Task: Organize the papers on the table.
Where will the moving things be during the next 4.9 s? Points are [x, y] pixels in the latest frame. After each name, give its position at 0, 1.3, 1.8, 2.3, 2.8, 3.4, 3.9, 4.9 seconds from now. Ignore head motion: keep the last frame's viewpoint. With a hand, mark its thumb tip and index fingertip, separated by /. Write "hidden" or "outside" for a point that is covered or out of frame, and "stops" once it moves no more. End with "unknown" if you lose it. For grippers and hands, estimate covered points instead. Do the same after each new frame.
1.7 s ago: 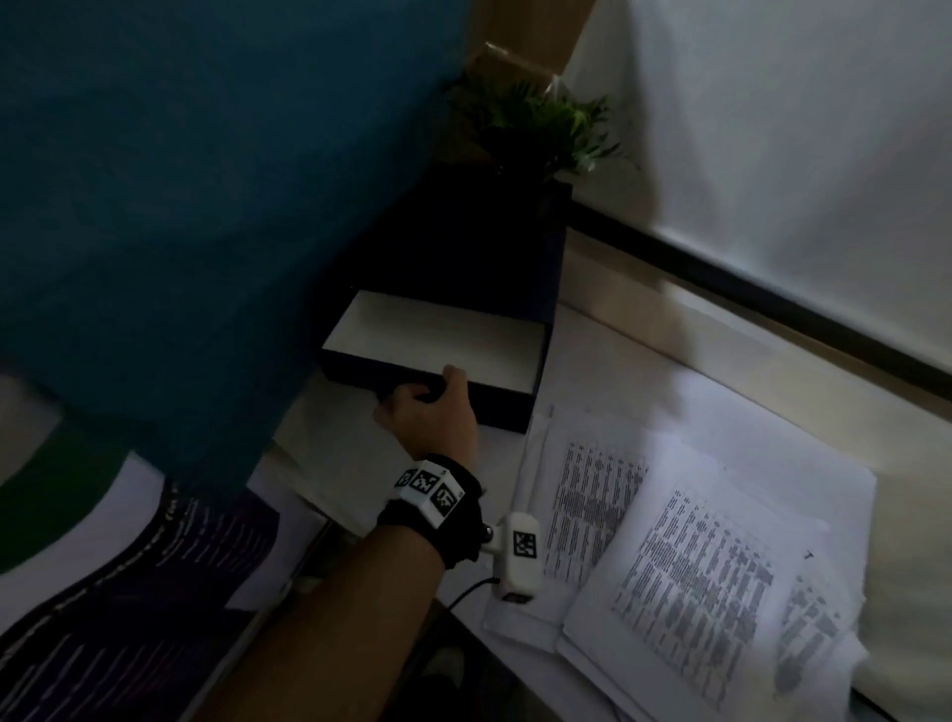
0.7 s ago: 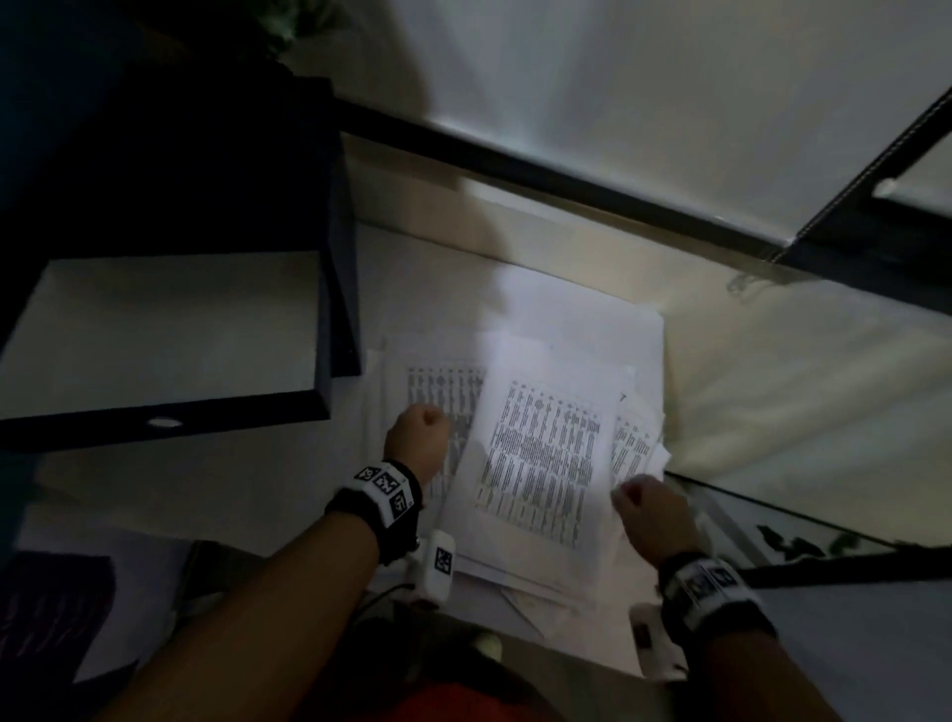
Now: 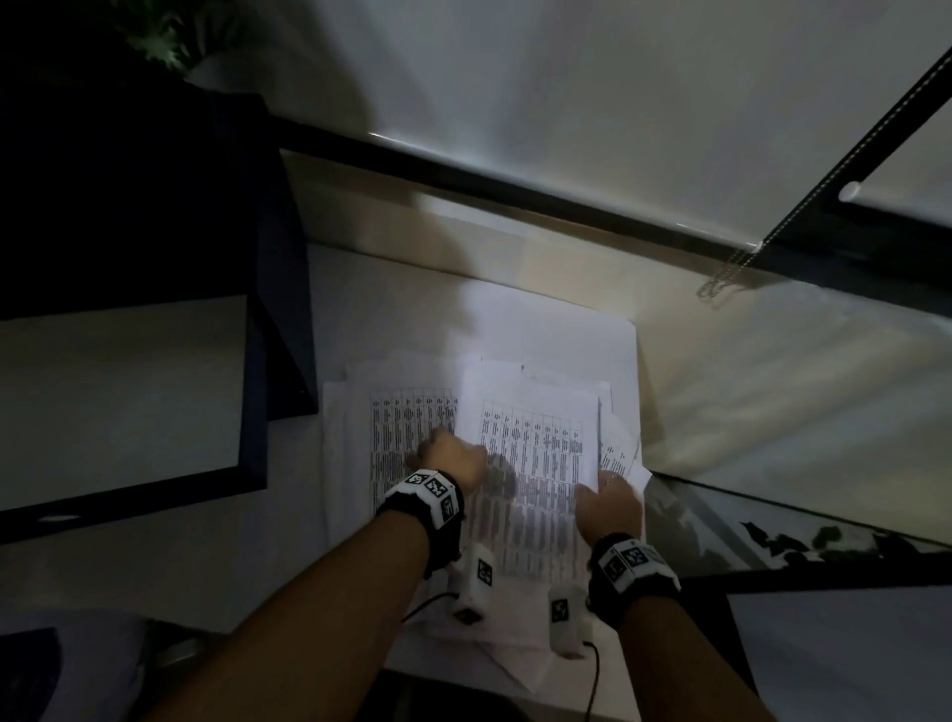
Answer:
main stack of printed papers: [528, 488] [430, 475] [420, 477] [414, 451] [412, 473] [410, 473] [385, 482] [397, 471]
printed sheets headed Task List: [616, 454] [616, 454] [616, 454] [549, 459] [554, 398] [553, 326] [476, 452] [405, 461]
left hand: [476, 453]/[447, 446] [371, 458]/[369, 451] [365, 457]/[353, 441] [349, 453]/[340, 431] [358, 468]/[345, 449] [375, 464]/[346, 447] [364, 462]/[356, 452] [345, 469]/[314, 438]
right hand: [580, 490]/[589, 485] [526, 447]/[521, 481] [482, 438]/[475, 463] [543, 495]/[607, 497] [597, 407]/[619, 404] [589, 346]/[607, 330] [526, 467]/[545, 452] [521, 492]/[547, 477]

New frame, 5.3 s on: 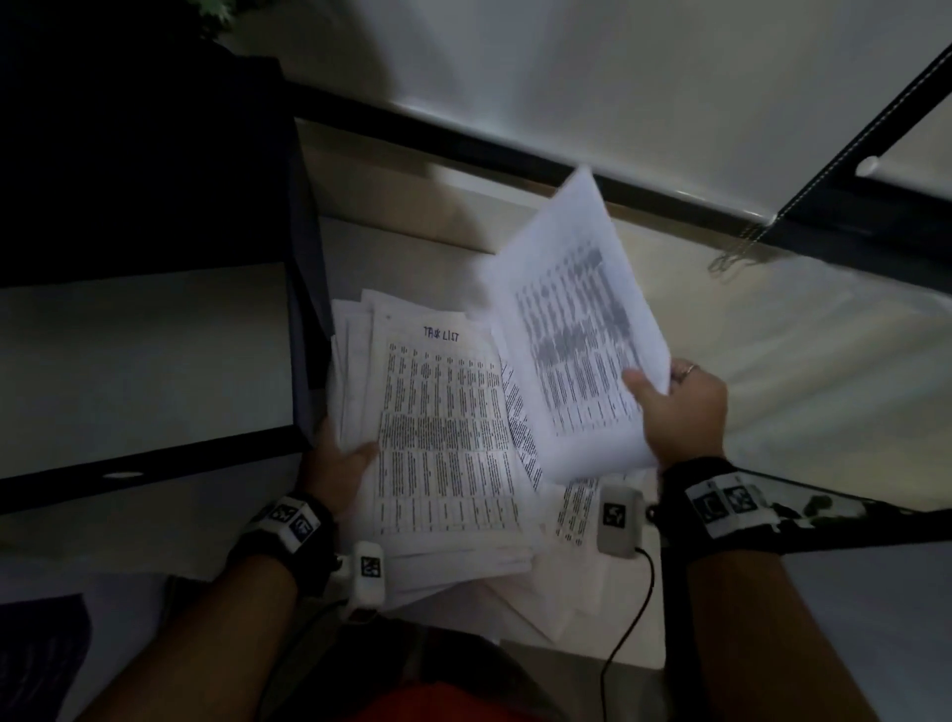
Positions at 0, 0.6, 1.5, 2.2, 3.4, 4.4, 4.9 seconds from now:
main stack of printed papers: [434, 444] [444, 449] [544, 300] [521, 368] [517, 373] [517, 390] [463, 401]
sheet with printed table: [577, 330] [502, 427] hidden hidden hidden hidden hidden
left hand: [382, 443]/[354, 415] [384, 426]/[372, 412] [453, 346]/[438, 315] [456, 352]/[449, 332] [479, 366]/[447, 332] [467, 401]/[464, 388] [414, 419]/[417, 406]
right hand: [628, 370]/[641, 381] [534, 474]/[570, 449] [579, 345]/[593, 327] [562, 374]/[577, 373] [549, 373]/[570, 351] [530, 427]/[546, 427] [572, 444]/[636, 458]

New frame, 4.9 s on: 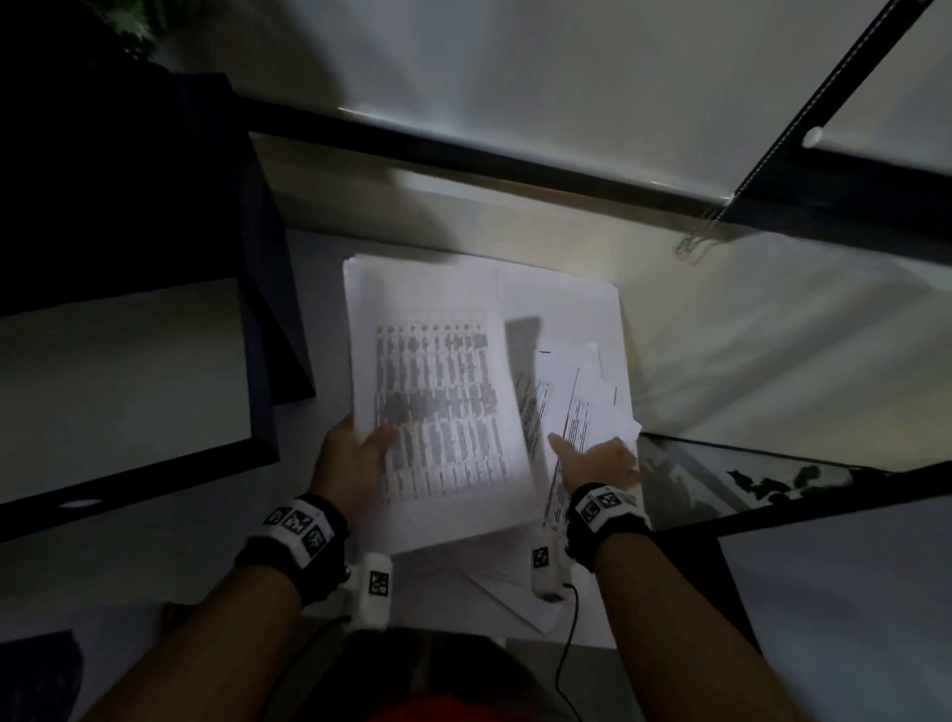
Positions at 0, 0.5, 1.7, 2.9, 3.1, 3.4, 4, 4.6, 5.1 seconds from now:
main stack of printed papers: [437, 402] [396, 424] [407, 432] [427, 448] [438, 450] [431, 453] [390, 453] [388, 454] [399, 451]
small bunch of printed sheets: [562, 417] [524, 417] [539, 318] [460, 433] [446, 440] [434, 447] [390, 448] [387, 448] [399, 445]
small bunch of printed sheets: hidden hidden hidden hidden hidden [578, 425] [540, 450] [516, 426] [559, 349]
left hand: [388, 423]/[391, 410] [347, 449]/[345, 431] [362, 454]/[363, 450] [374, 463]/[382, 445] [384, 440]/[380, 433] [392, 443]/[369, 423] [335, 459]/[317, 427] [333, 464]/[318, 431] [348, 459]/[340, 431]
right hand: [551, 435]/[616, 444] [516, 439]/[600, 440] [594, 328]/[611, 336] [531, 416]/[550, 398] [521, 433]/[529, 418] [526, 443]/[525, 432] [544, 454]/[596, 462] [495, 444]/[518, 440] [614, 322]/[621, 333]

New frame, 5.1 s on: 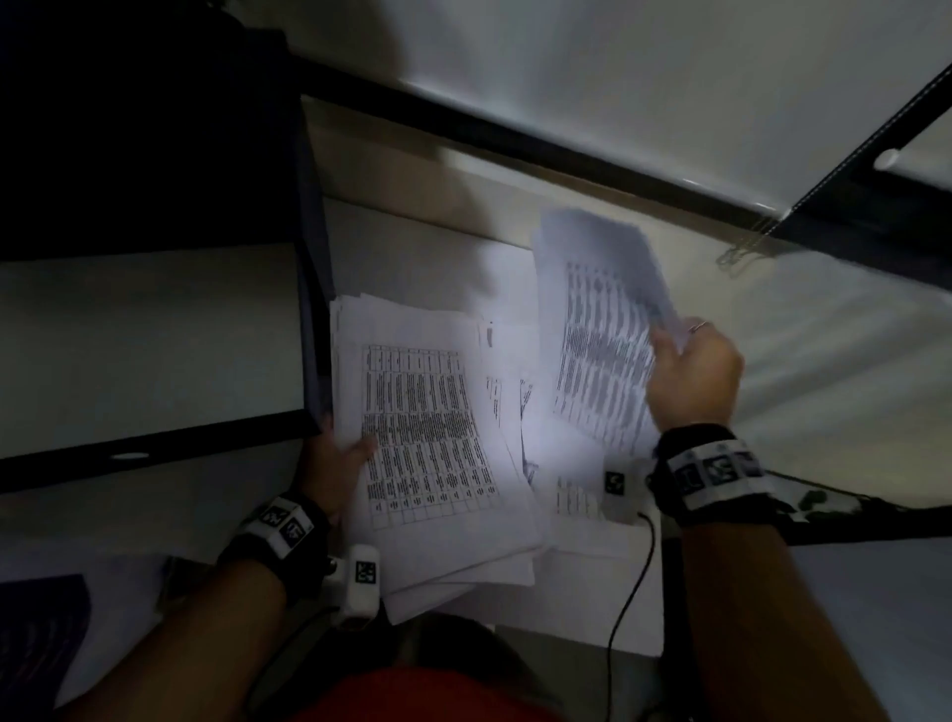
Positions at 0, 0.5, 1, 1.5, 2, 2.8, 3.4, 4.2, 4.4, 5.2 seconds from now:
main stack of printed papers: [425, 435] [432, 432] [457, 433] [539, 291] [526, 351] [525, 348] [532, 350] [528, 348] [532, 350] [463, 406]
small bunch of printed sheets: [602, 350] [521, 426] [469, 428] hidden hidden hidden hidden hidden hidden hidden
left hand: [375, 437]/[368, 409] [410, 438]/[407, 411] [410, 425]/[403, 390] [454, 339]/[442, 304] [463, 353]/[453, 324] [458, 345]/[427, 299] [454, 312]/[442, 282] [460, 234]/[431, 232] [482, 327]/[456, 294] [422, 394]/[416, 374]
right hand: [664, 329]/[669, 340] [576, 413]/[593, 405] [509, 416]/[551, 399] [589, 347]/[637, 355] [572, 364]/[600, 343] [585, 330]/[611, 317] [629, 326]/[667, 307] [566, 365]/[597, 346] [570, 358]/[599, 344] [565, 403]/[580, 416]

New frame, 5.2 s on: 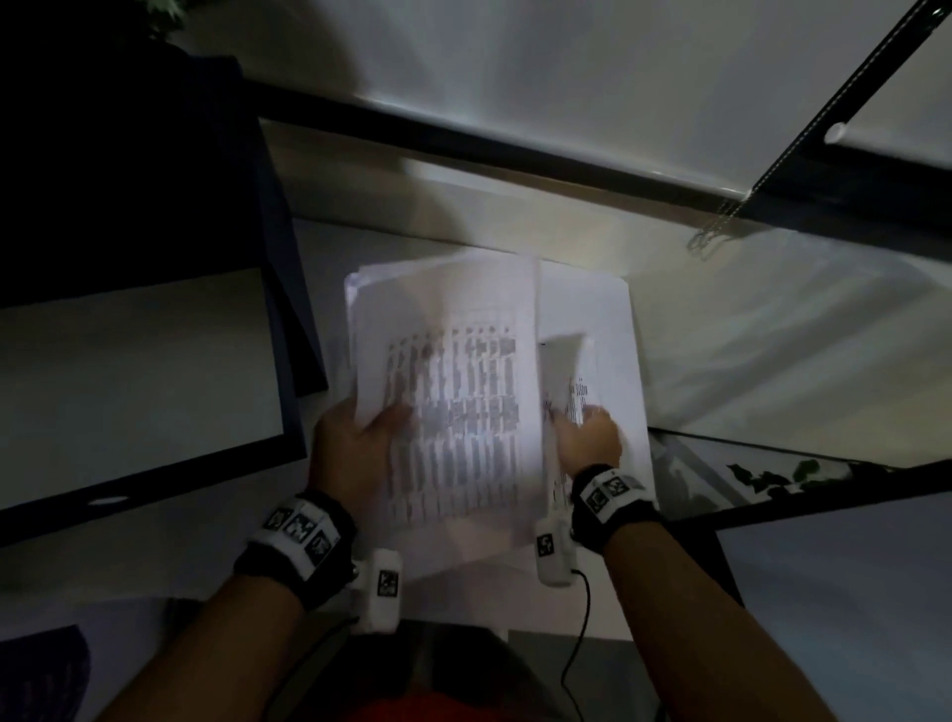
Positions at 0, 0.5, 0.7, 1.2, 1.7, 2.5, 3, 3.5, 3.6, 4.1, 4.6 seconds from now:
main stack of printed papers: [449, 414] [382, 472] [382, 475] [396, 473] [395, 465] [409, 515] [423, 466] [401, 458] [395, 460] [395, 469] [396, 482]
printed sheets marked HR: [565, 395] [516, 414] [510, 405] [522, 405] [518, 404] [496, 359] [422, 432] [395, 423] [389, 424] [390, 433] [357, 390]
printed sheet headed Admin: hidden hidden hidden hidden hidden hidden [525, 383] [498, 385] [497, 384] [546, 312] [465, 401]
left hand: [407, 406]/[399, 387] [332, 447]/[340, 449] [337, 452]/[342, 453] [342, 462]/[358, 457] [347, 460]/[333, 448] [379, 453]/[379, 464] [375, 465]/[364, 454] [342, 468]/[329, 454] [336, 472]/[325, 457] [330, 485]/[325, 465] [373, 464]/[372, 450]
right hand: [552, 400]/[568, 412] [464, 444]/[553, 427] [465, 447]/[536, 428] [537, 442]/[589, 418] [540, 445]/[589, 438] [574, 384]/[582, 370] [490, 447]/[498, 437] [485, 422]/[530, 418] [489, 420]/[515, 421] [603, 299]/[609, 297] [537, 374]/[541, 375]

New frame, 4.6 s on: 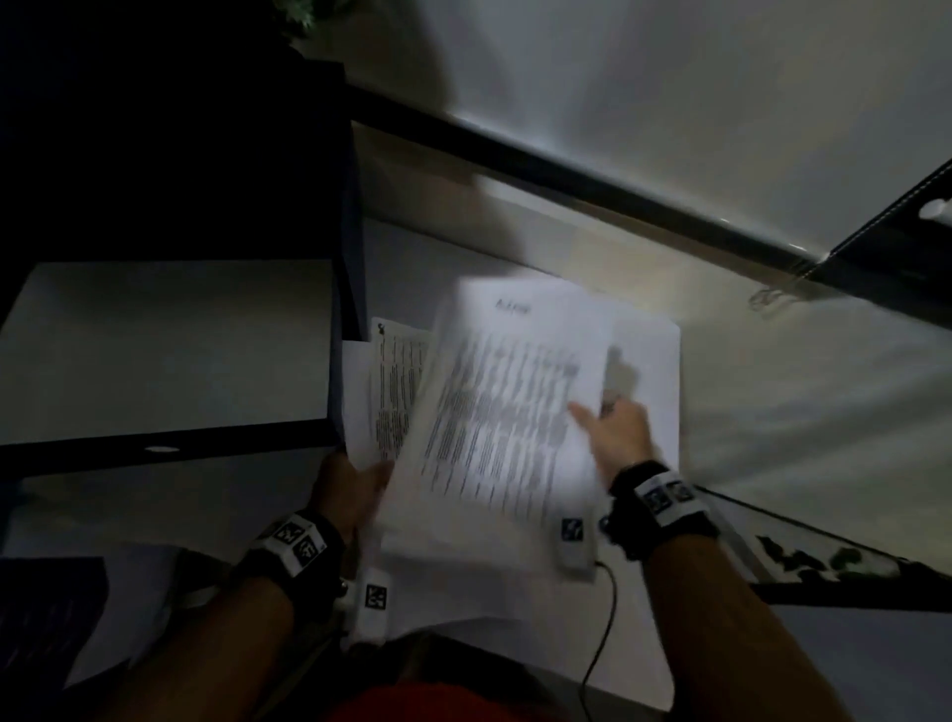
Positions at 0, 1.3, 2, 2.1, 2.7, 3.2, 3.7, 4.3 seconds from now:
main stack of printed papers: [416, 484] [412, 480] [479, 471] [478, 473] [496, 464] [498, 432] [544, 351] [552, 360]
printed sheet headed Admin: [498, 417] [409, 483] [479, 471] [478, 473] hidden hidden hidden hidden
printed sheet headed Admin: hidden [554, 337] [640, 276] [597, 275] [513, 459] [501, 430] [541, 376] [551, 383]
left hand: [399, 462]/[399, 448] [355, 460]/[350, 447] [442, 440]/[421, 423] [441, 436]/[422, 420] [446, 417]/[396, 413] [451, 426]/[450, 396] [479, 369]/[446, 317] [502, 363]/[471, 323]
right hand: [574, 403]/[578, 406] [592, 357]/[603, 342] [685, 302]/[713, 290] [646, 301]/[670, 299] [571, 458]/[600, 448] [537, 418]/[590, 396] [581, 390]/[611, 360] [717, 283]/[714, 285]

